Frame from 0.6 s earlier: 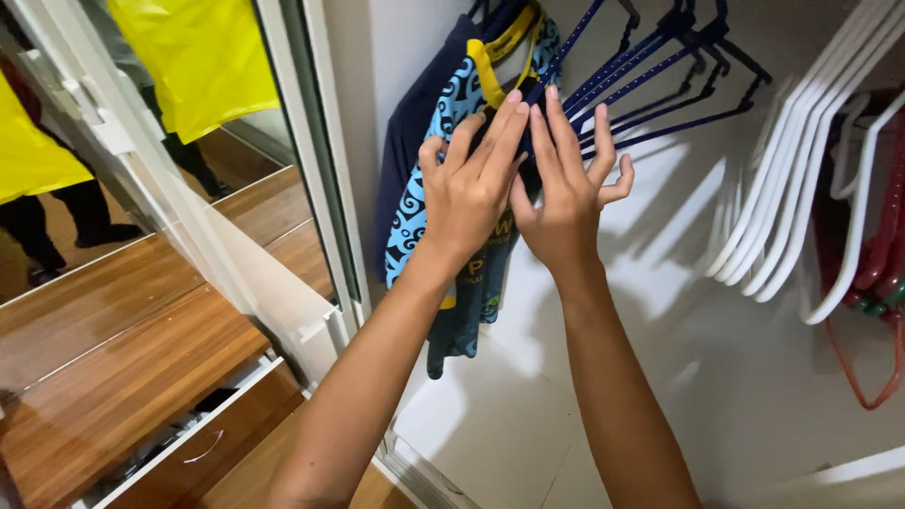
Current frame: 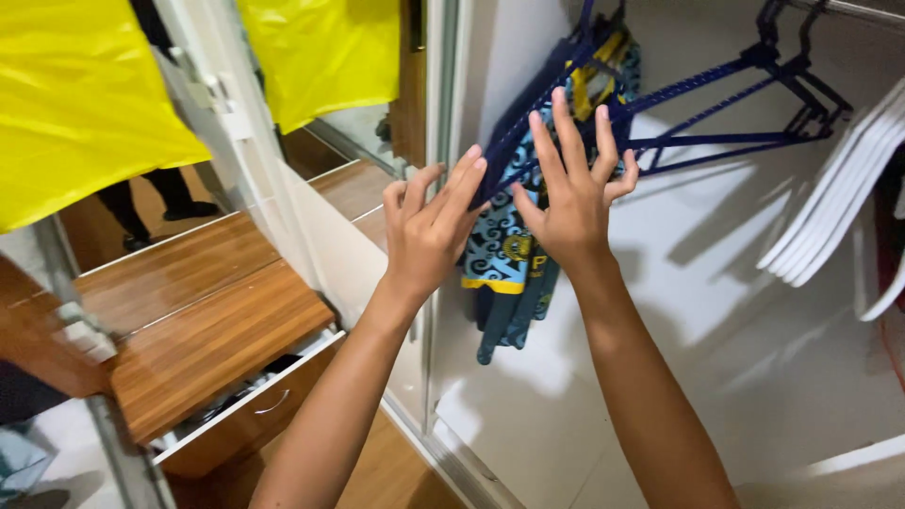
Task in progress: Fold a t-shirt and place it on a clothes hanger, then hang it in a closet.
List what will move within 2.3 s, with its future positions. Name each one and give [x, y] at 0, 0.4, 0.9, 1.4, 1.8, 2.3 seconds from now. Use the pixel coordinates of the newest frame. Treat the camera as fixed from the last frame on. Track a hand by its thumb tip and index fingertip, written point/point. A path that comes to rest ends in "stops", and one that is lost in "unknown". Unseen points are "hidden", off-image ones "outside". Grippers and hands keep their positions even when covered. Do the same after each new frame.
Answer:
dark blue plastic hanger: [554, 106] [454, 165] [332, 203] [201, 281] [99, 391] outside
left hand: [482, 201]/[479, 158] [363, 256]/[341, 211] [227, 305]/[170, 262] [150, 392]/[39, 331] outside outside
right hand: [514, 189]/[533, 118] [428, 229]/[408, 157] [308, 277]/[254, 207] [180, 368]/[69, 319] [100, 490]/outside outside/[8, 456]

